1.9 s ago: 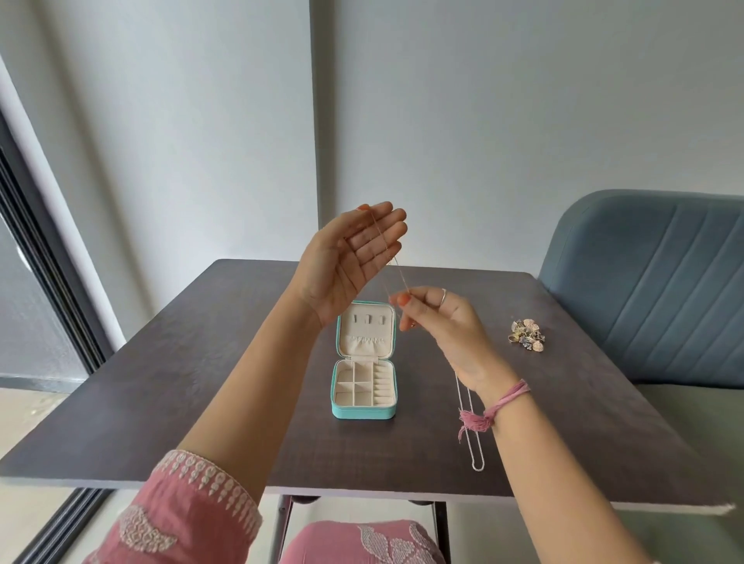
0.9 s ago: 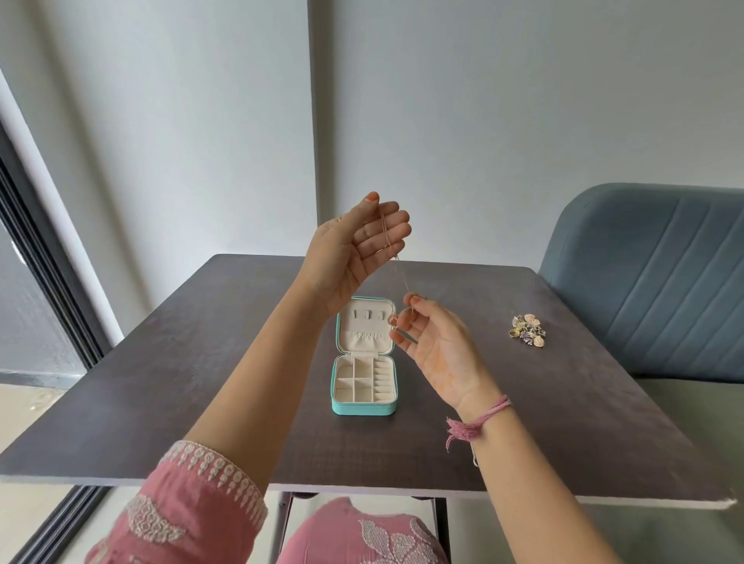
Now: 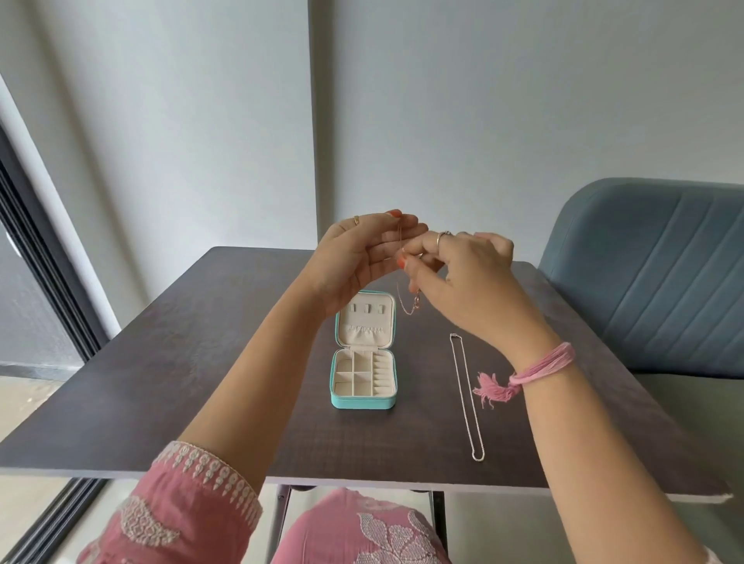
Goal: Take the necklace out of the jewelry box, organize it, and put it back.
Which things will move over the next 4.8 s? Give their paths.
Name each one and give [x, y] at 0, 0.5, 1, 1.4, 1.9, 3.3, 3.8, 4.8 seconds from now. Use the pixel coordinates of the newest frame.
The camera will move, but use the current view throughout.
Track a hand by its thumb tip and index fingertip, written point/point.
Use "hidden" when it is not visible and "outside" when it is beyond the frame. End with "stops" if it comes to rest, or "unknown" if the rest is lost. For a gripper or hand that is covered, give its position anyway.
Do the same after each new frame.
thin rose-gold pendant necklace: [406, 279] [410, 264] [409, 261] [411, 275] [394, 260] [379, 269] [373, 291] [348, 295]
left hand: [396, 219]/[417, 224] [407, 227]/[413, 251] [401, 238]/[413, 261] [401, 238]/[416, 259] [408, 231]/[415, 255] [379, 251]/[395, 259] [374, 272]/[378, 276] [358, 276]/[354, 269]
right hand: [402, 248]/[397, 254] [404, 241]/[403, 247] [408, 240]/[410, 240] [412, 250]/[403, 250] [407, 255]/[403, 234] [405, 252]/[398, 225] [376, 273]/[368, 247] [362, 288]/[361, 269]

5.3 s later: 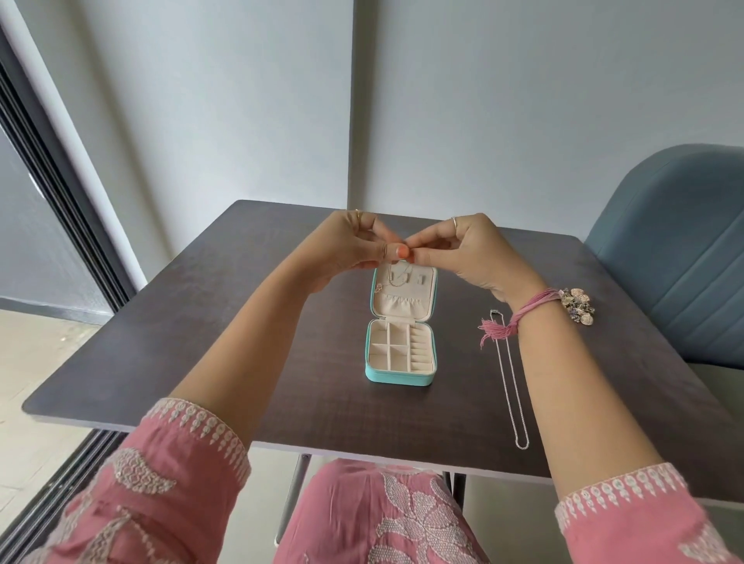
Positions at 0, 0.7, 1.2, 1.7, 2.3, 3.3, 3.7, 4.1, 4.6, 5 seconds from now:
thin rose-gold pendant necklace: [398, 269] [399, 285] [388, 288] [383, 294] [383, 294] [379, 298] [379, 298] [379, 300] [382, 293] [382, 293]
left hand: [405, 256]/[398, 249] [367, 247]/[369, 245] [373, 283]/[382, 248] [384, 276]/[383, 260] [381, 277]/[383, 257] [379, 276]/[379, 263] [379, 278]/[381, 262] [378, 285]/[381, 260] [377, 279]/[385, 257] [374, 277]/[381, 254]
right hand: [408, 258]/[404, 246] [403, 267]/[397, 270] [388, 264]/[383, 271] [388, 264]/[384, 264] [390, 261]/[390, 265] [388, 263]/[393, 269] [392, 270]/[398, 269] [388, 282]/[418, 265] [409, 285]/[406, 283] [400, 304]/[387, 305]

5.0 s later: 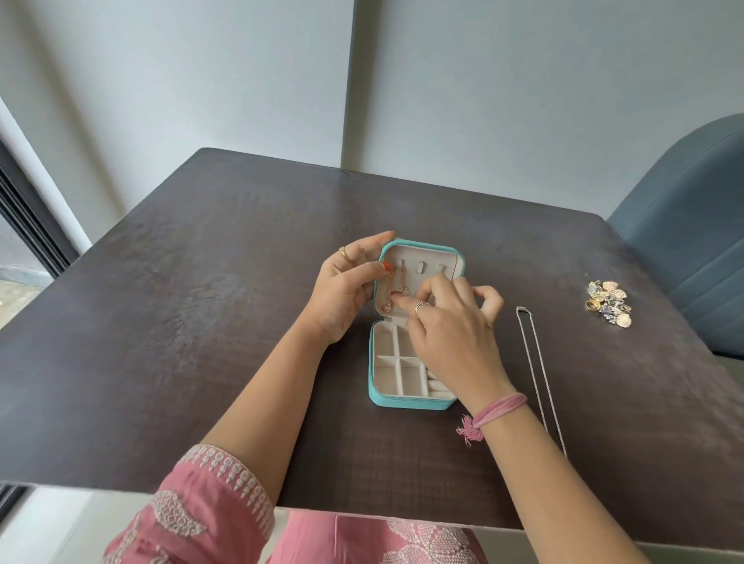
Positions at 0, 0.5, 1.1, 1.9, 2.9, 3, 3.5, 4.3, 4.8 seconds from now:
silver chain necklace: [541, 374] [541, 374] [541, 374] [541, 374] [582, 367] [602, 363] [614, 362] [579, 359] [694, 398]
turquoise jewelry box: [415, 323] [413, 323] [415, 322] [424, 329] [441, 347] stops
left hand: [386, 268]/[397, 238] [387, 267]/[398, 239] [382, 265]/[392, 232] [378, 256]/[393, 249] [550, 252]/[566, 248] [566, 238]/[576, 243] [638, 202]/[645, 257] [594, 154]/[601, 178] [622, 227]/[665, 274]
right hand: [420, 305]/[400, 303] [416, 322]/[391, 307] [441, 306]/[414, 298] [557, 328]/[546, 322] [588, 269]/[589, 271] [607, 259]/[610, 260] [633, 216]/[625, 215] [557, 361]/[538, 347] [707, 207]/[683, 239]

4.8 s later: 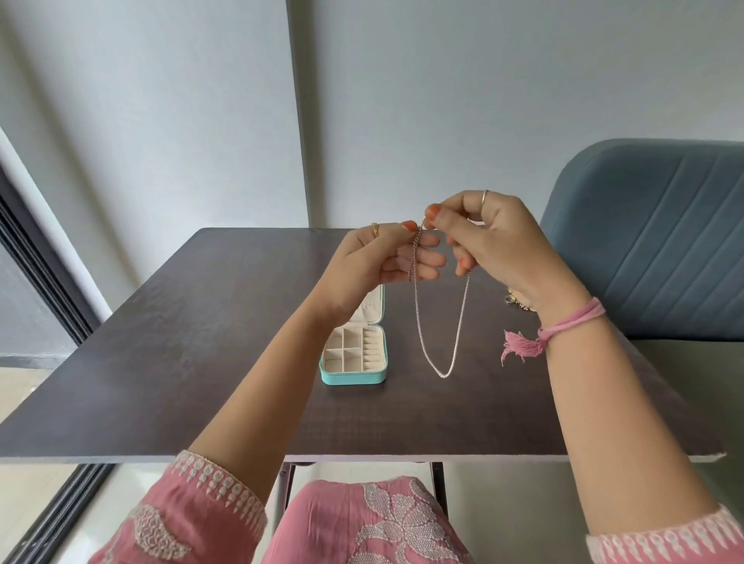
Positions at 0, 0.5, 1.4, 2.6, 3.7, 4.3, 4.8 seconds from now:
silver chain necklace: [441, 302] [399, 284] [385, 267] [366, 264] [373, 262] [374, 280] [375, 273]
left hand: [408, 225]/[436, 246] [377, 202]/[398, 190] [384, 223]/[402, 214] [364, 216]/[387, 213] [372, 226]/[406, 256] [388, 246]/[409, 270] [371, 252]/[375, 277]
right hand: [428, 208]/[429, 225] [418, 261]/[406, 262] [399, 266]/[400, 271] [368, 315]/[370, 311] [401, 261]/[391, 252] [392, 272]/[384, 253] [390, 261]/[380, 251]

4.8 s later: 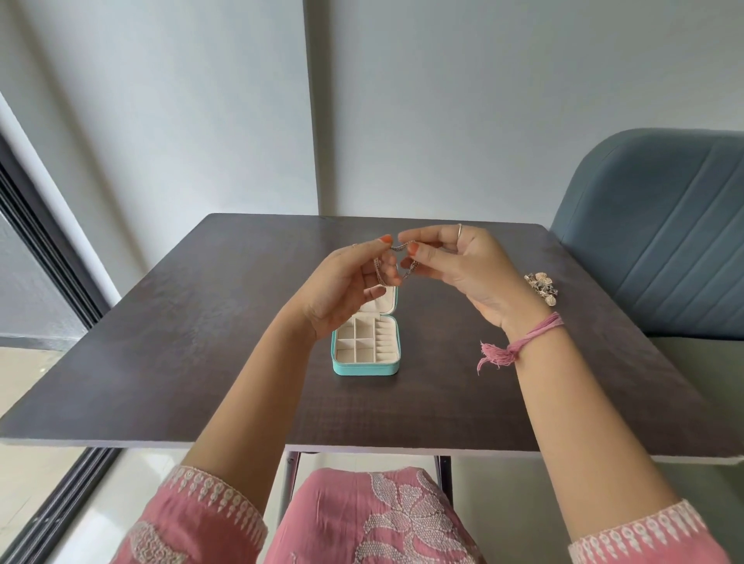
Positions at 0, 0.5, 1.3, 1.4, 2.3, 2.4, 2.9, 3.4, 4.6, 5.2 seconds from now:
silver chain necklace: [395, 263] [394, 295] [369, 273] [372, 270] [371, 285] stops
left hand: [390, 240]/[394, 267] [390, 270]/[395, 295] [362, 259]/[376, 263] [359, 264]/[371, 266] [350, 274]/[356, 241] [355, 278]/[359, 242] [359, 275]/[363, 249] [361, 275]/[363, 251] [363, 269]/[364, 252] [363, 267]/[363, 255]
right hand: [409, 251]/[400, 239] [394, 273]/[386, 252] [374, 265]/[365, 254] [372, 263]/[366, 249] [371, 273]/[361, 266] [371, 274]/[362, 269] [367, 270]/[361, 266] [369, 269]/[364, 265] [371, 265]/[379, 255] [370, 267]/[375, 254]

